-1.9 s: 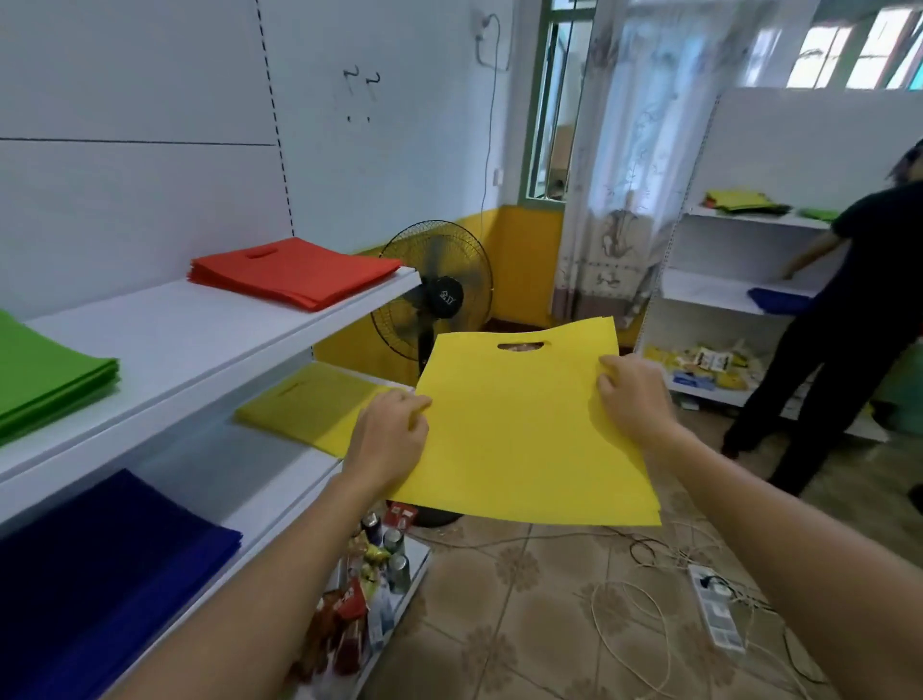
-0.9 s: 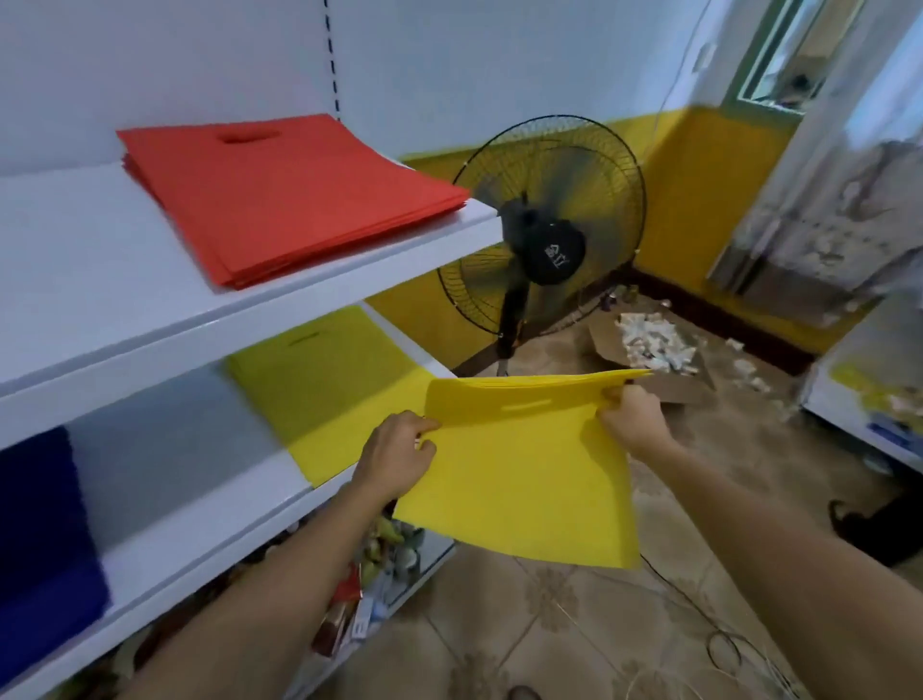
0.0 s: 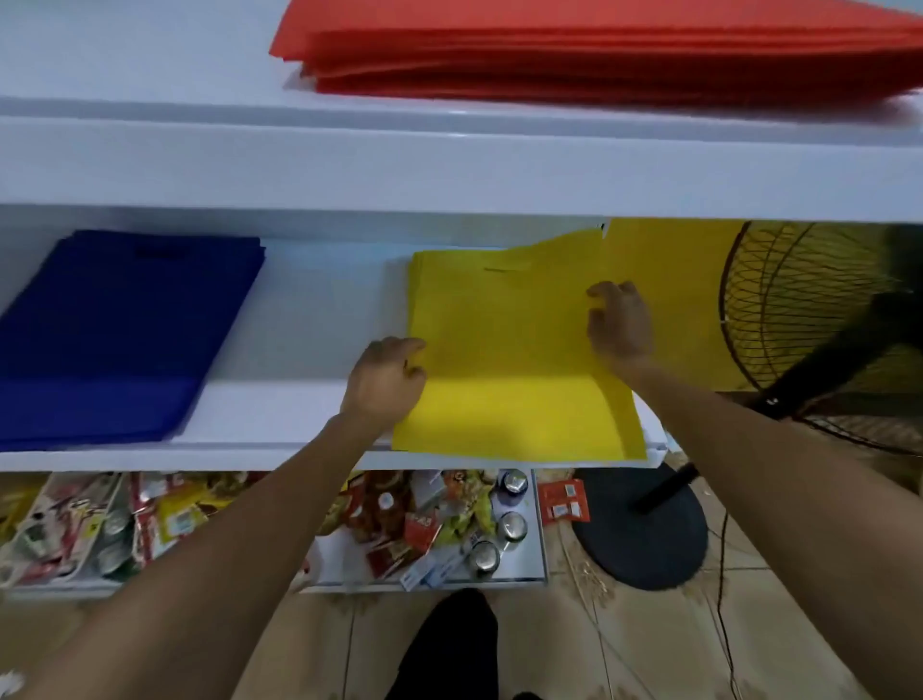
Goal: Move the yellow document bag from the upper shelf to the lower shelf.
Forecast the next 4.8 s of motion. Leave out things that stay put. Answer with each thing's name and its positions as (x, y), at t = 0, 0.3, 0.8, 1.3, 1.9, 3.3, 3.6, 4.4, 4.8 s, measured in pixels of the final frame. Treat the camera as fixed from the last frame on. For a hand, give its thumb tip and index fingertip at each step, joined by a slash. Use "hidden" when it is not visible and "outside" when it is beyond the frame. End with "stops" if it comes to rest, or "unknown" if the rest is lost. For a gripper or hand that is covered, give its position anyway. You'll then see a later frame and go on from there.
yellow document bag: (512, 351) (512, 349) (486, 331) stops
left hand: (416, 368)/(417, 346) (426, 352)/(422, 333) (312, 379)/(326, 352) unknown
right hand: (600, 308)/(595, 286) (585, 331)/(597, 311) (536, 301)/(542, 264) unknown

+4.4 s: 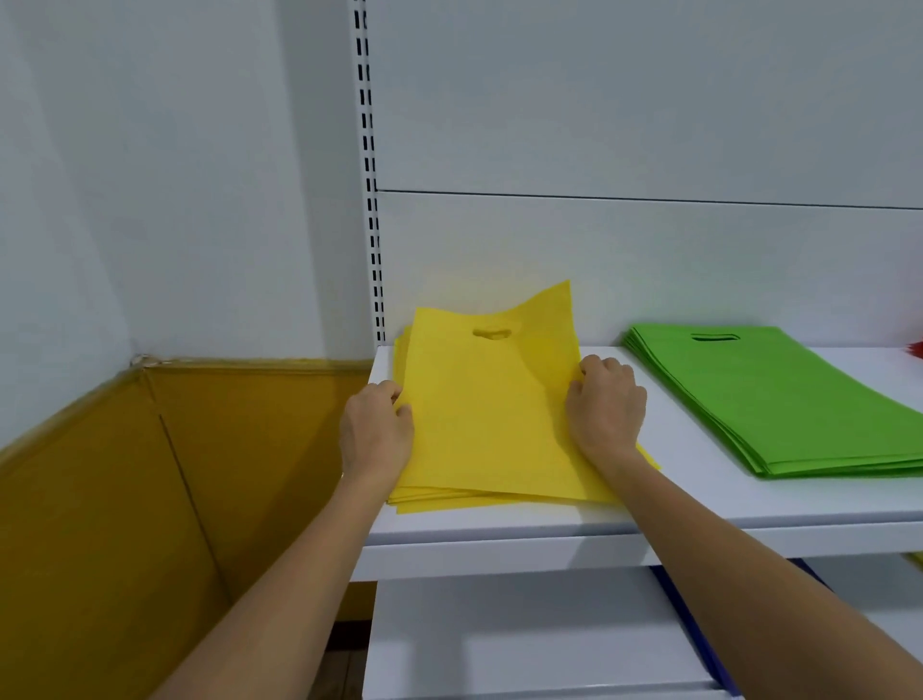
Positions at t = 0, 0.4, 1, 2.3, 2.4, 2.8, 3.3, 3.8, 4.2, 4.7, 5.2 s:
yellow document bag: (493, 404) (491, 402) (491, 403) (492, 407) (493, 405) (488, 409) (497, 390) (628, 388) outside hidden hidden
left hand: (400, 398)/(396, 385) (398, 402)/(403, 380) (403, 405)/(407, 382) (394, 396)/(395, 379) (391, 396)/(389, 378) (392, 401)/(386, 382) (390, 377)/(400, 355) (518, 368)/(524, 344) outside outside outside
right hand: (592, 381)/(589, 376) (592, 383)/(585, 363) (583, 386)/(570, 362) (572, 385)/(584, 387) (571, 383)/(583, 384) (572, 384)/(576, 367) (589, 349)/(573, 317) (751, 368)/(741, 342) outside unknown

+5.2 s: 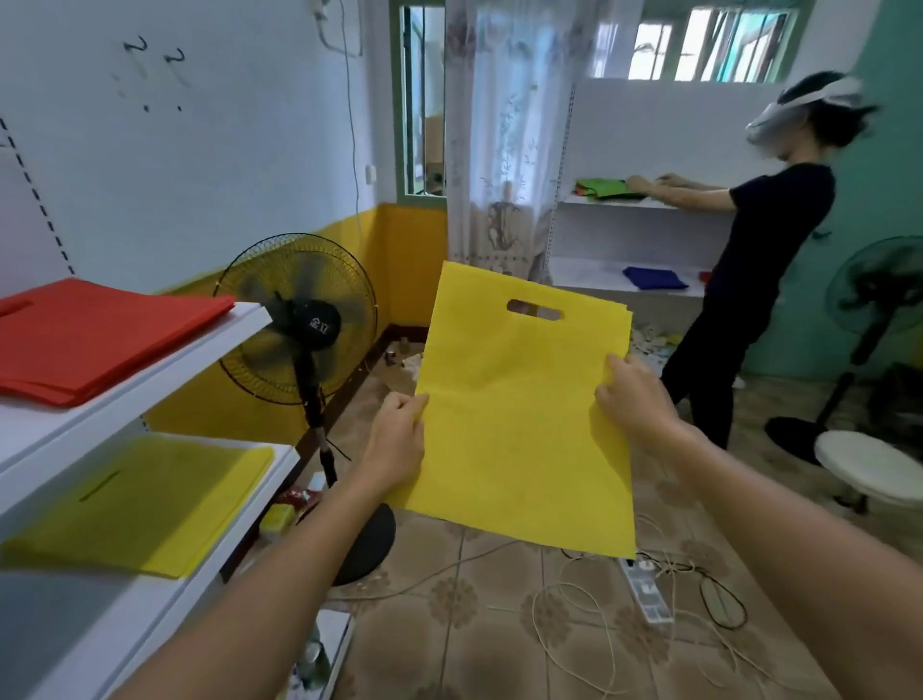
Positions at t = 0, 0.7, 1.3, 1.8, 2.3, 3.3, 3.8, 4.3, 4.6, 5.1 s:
yellow document bag: (522, 411) (443, 385) (216, 472) (184, 478) (187, 471) hidden hidden hidden hidden hidden
left hand: (419, 413)/(420, 382) (377, 414)/(370, 396) (142, 549)/(118, 556) (138, 542)/(95, 541) (142, 545)/(103, 566) unknown
right hand: (604, 380)/(605, 376) (479, 358)/(479, 360) (234, 441)/(218, 434) (197, 450)/(171, 434) (205, 454)/(197, 430) unknown

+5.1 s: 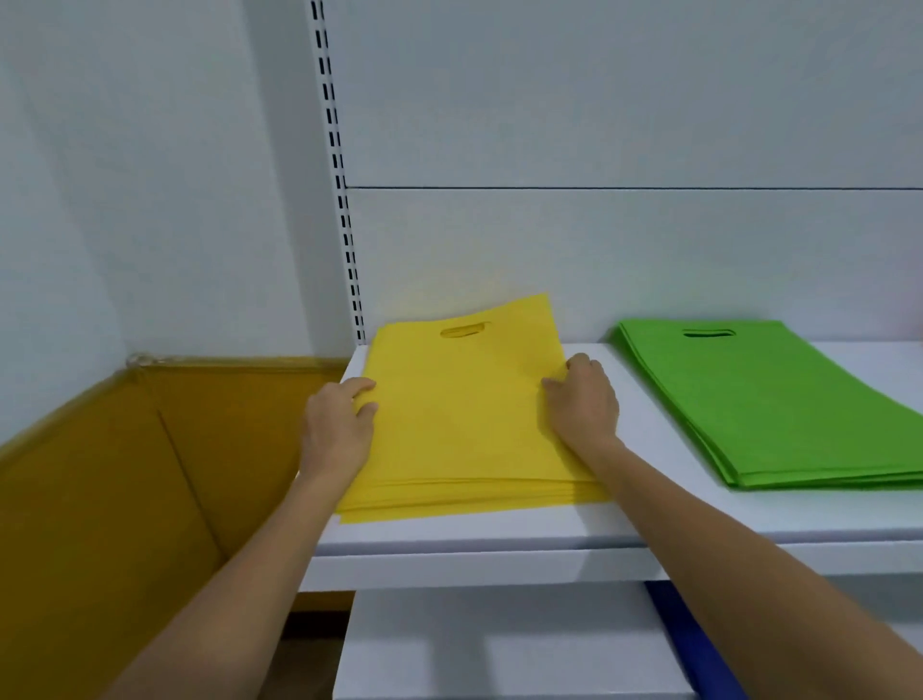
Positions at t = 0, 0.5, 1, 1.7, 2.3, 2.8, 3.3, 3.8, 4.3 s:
yellow document bag: (469, 400) (459, 398) (460, 396) (455, 397) (454, 396) (467, 411) (598, 416) outside hidden
left hand: (369, 399)/(371, 379) (368, 397)/(348, 387) (368, 399)/(358, 374) (361, 397)/(350, 379) (357, 399)/(358, 385) (363, 401)/(374, 391) (455, 384)/(469, 368) outside outside
right hand: (553, 375)/(570, 374) (565, 373)/(567, 368) (564, 373)/(563, 366) (559, 380)/(543, 345) (557, 381)/(548, 369) (530, 357)/(541, 330) (675, 351)/(674, 340) outside unknown

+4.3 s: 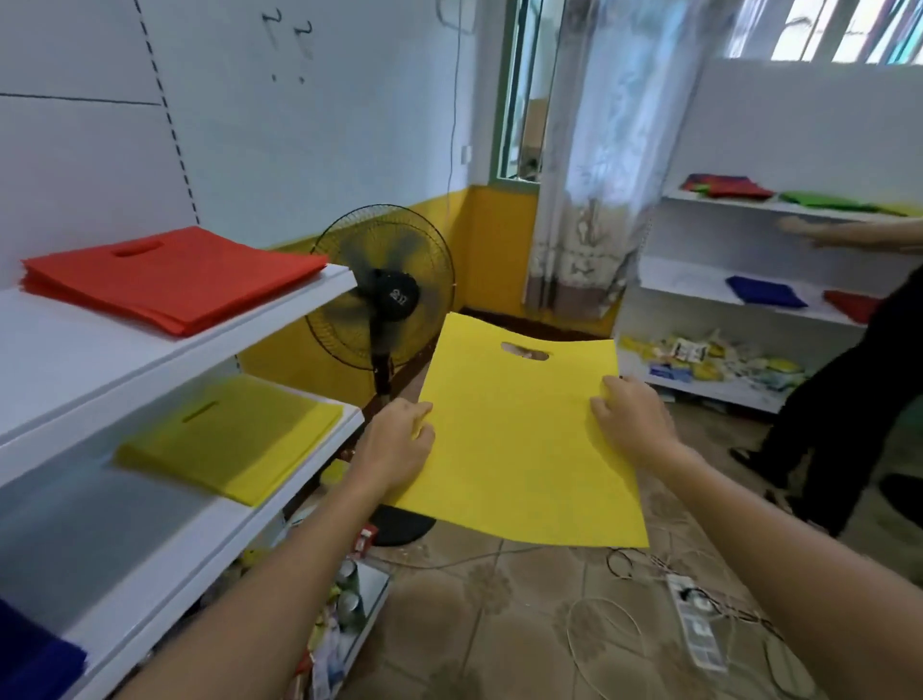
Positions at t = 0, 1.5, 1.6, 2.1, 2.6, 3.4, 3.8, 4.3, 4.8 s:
yellow document bag: (519, 436) (259, 420) (256, 431) (261, 422) stops
left hand: (428, 417)/(428, 394) (215, 455)/(196, 454) (215, 462)/(195, 463) (200, 467)/(167, 466) outside unknown
right hand: (598, 395)/(609, 409) (283, 377)/(270, 371) (282, 389)/(264, 380) (284, 379)/(281, 369) (70, 552)/outside unknown

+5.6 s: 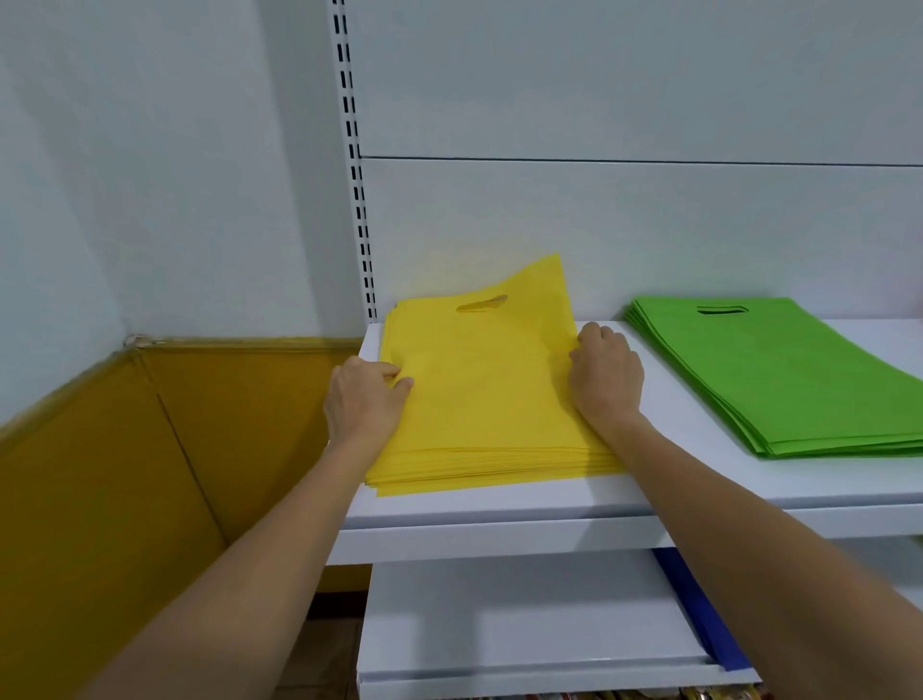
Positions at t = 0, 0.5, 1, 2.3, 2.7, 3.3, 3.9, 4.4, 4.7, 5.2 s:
yellow document bag: (483, 371) (480, 373) (480, 364) (614, 438) outside hidden outside outside outside outside
left hand: (407, 371)/(392, 363) (388, 372)/(375, 352) (391, 366)/(374, 361) (507, 395)/(510, 352) outside outside outside outside outside outside
right hand: (588, 349)/(589, 342) (575, 351)/(583, 345) (580, 344)/(583, 342) (750, 386)/(764, 336) outside unknown

